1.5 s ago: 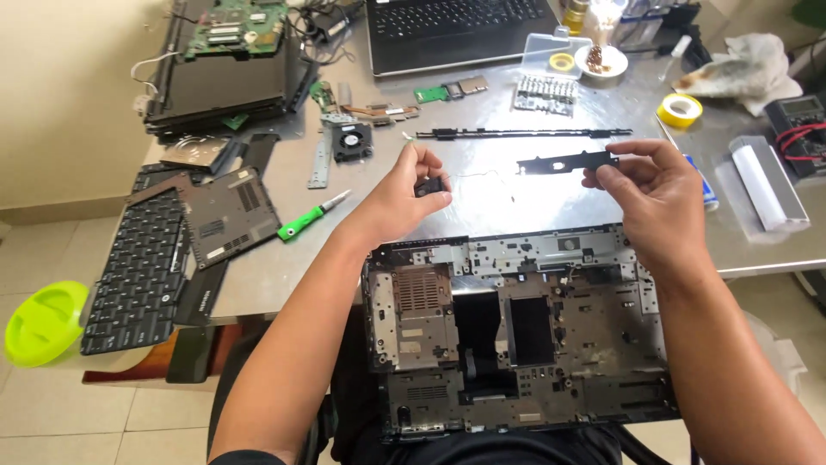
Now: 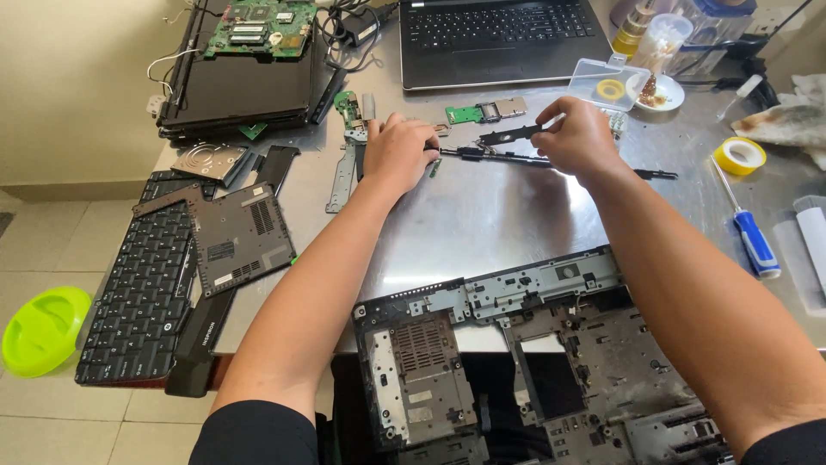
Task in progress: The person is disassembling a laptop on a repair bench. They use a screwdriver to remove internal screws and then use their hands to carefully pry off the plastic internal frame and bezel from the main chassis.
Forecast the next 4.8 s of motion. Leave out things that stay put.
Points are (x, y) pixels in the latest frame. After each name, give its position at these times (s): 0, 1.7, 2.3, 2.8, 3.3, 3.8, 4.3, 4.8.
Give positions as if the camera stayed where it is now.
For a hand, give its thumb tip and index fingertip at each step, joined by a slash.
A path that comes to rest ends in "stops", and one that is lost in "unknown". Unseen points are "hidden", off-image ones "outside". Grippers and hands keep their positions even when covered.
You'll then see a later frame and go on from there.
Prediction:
laptop bottom chassis frame: (542, 375) (557, 351) (592, 362) (572, 286) (575, 254) (531, 254) (501, 279) (524, 243)
flat black plastic bracket: (510, 134) hidden hidden hidden hidden hidden (527, 149) (527, 149)
left hand: (436, 156)/(433, 150) outside/(401, 412) outside (426, 409)/(476, 369) (479, 412)/(488, 386) (458, 397)/(451, 363) (378, 286)/(362, 249) (397, 267)/(387, 222)

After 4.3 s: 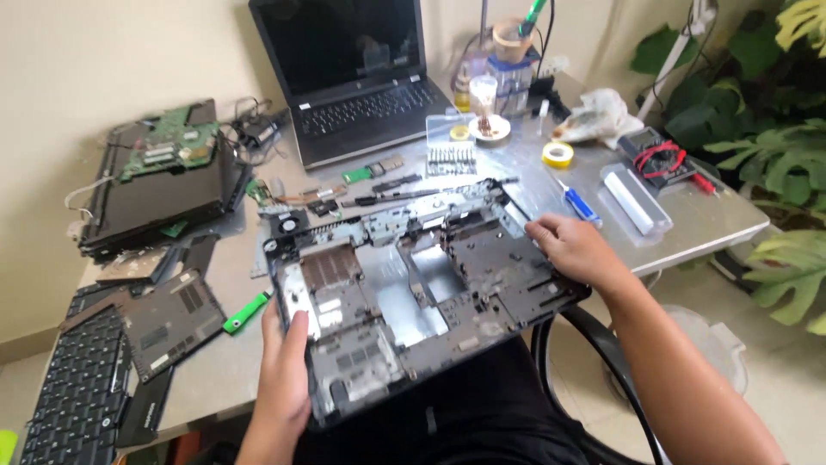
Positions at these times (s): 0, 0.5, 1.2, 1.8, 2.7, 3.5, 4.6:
laptop bottom chassis frame: (419, 294) (428, 253) (437, 257) (472, 273) (457, 250) (430, 238) (451, 243)
left hand: (297, 314)/(283, 294) (304, 289)/(294, 261) (300, 331)/(284, 294) (357, 411)/(311, 362) (301, 278)/(305, 270) (323, 299)/(231, 228) (295, 259)/(301, 257)
right hand: (529, 226)/(533, 243) (584, 203)/(578, 219) (600, 196)/(590, 211) (584, 186)/(577, 203) (597, 172)/(594, 188) (534, 163)/(524, 173) (587, 196)/(559, 173)

